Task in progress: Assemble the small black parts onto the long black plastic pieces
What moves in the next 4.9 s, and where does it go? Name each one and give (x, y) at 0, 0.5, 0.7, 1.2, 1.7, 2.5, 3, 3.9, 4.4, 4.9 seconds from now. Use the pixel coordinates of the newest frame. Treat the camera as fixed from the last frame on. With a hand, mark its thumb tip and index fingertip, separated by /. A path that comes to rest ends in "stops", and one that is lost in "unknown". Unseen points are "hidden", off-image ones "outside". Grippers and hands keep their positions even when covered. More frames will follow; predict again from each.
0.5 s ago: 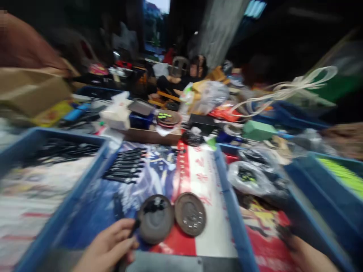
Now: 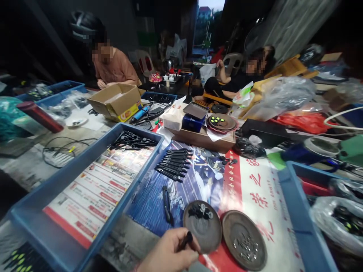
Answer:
long black plastic piece: (184, 243) (181, 236) (179, 244) (182, 244) (185, 245) (194, 247) (189, 245) (181, 235) (193, 238) (206, 240)
small black plastic part: hidden hidden (208, 212) (210, 214) (197, 239) (200, 240) (208, 202) hidden hidden hidden
small black plastic part: hidden hidden hidden hidden hidden hidden hidden hidden (232, 157) (216, 233)
left hand: (197, 259)/(198, 251) (195, 239)/(194, 245) (190, 232)/(188, 241) (196, 239)/(192, 245) (197, 253)/(195, 256) (204, 245)/(199, 249) (204, 234)/(198, 235) (195, 212)/(192, 226) unknown

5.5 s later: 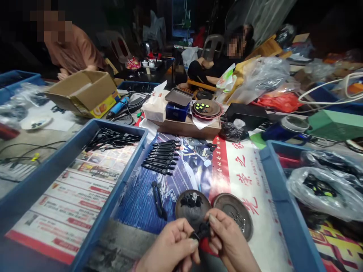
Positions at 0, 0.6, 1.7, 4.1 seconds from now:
long black plastic piece: (194, 237) (197, 246) (197, 250) (193, 234)
small black plastic part: (205, 227) (206, 238) (199, 244) (197, 227)
left hand: (198, 243)/(194, 242) (202, 251)/(200, 247) (204, 251)/(201, 236) (199, 238)/(198, 239)
right hand: (209, 213)/(207, 222) (206, 217)/(215, 235) (198, 225)/(207, 246) (199, 237)/(201, 237)

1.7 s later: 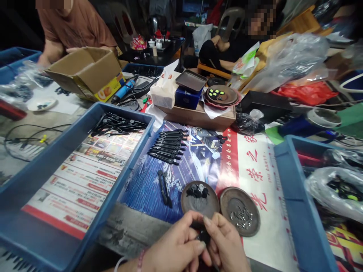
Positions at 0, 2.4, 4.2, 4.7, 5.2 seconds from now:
long black plastic piece: (203, 240) (199, 224) (204, 234) (202, 231) (201, 236)
small black plastic part: (205, 233) (203, 218) hidden hidden hidden
left hand: (211, 242)/(207, 226) (205, 228)/(204, 229) unknown
right hand: (205, 217)/(212, 236) (205, 227)/(206, 227) (207, 222)/(207, 233) (204, 219)/(204, 229) (204, 224)/(204, 234)

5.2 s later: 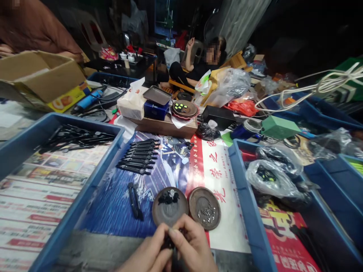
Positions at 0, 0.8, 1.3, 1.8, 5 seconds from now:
long black plastic piece: (169, 243) (167, 238) (158, 233) (157, 206) hidden
long black plastic piece: (134, 201) (134, 201) (134, 201) (134, 201) (149, 233)
right hand: (171, 230)/(173, 241) (168, 224)/(173, 238) (160, 236)/(162, 240) (171, 204)/(166, 204) unknown

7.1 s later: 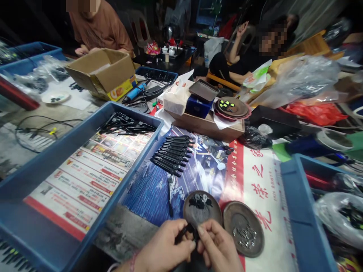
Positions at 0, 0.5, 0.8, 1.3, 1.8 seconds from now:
long black plastic piece: (183, 234) (184, 237) (188, 247) (195, 247) (186, 252)
left hand: (191, 246)/(193, 247) (192, 248)/(192, 249) (196, 233)/(193, 242) (203, 240)/(197, 244) (202, 234)/(197, 237)
right hand: (198, 226)/(198, 238) (199, 227)/(198, 238) (201, 229)/(199, 239) (200, 231)/(199, 244) (204, 235)/(196, 229)

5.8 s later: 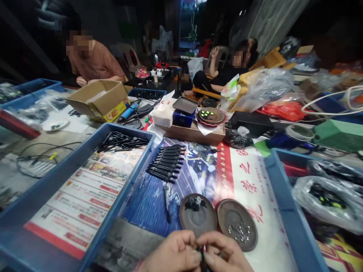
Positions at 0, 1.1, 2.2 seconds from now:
long black plastic piece: (201, 255) (202, 247) (202, 243)
left hand: (202, 259)/(197, 255) (202, 241)/(198, 250) (203, 252)/(200, 252)
right hand: (204, 256)/(195, 245) (204, 235)/(209, 244) (210, 233)/(207, 235)

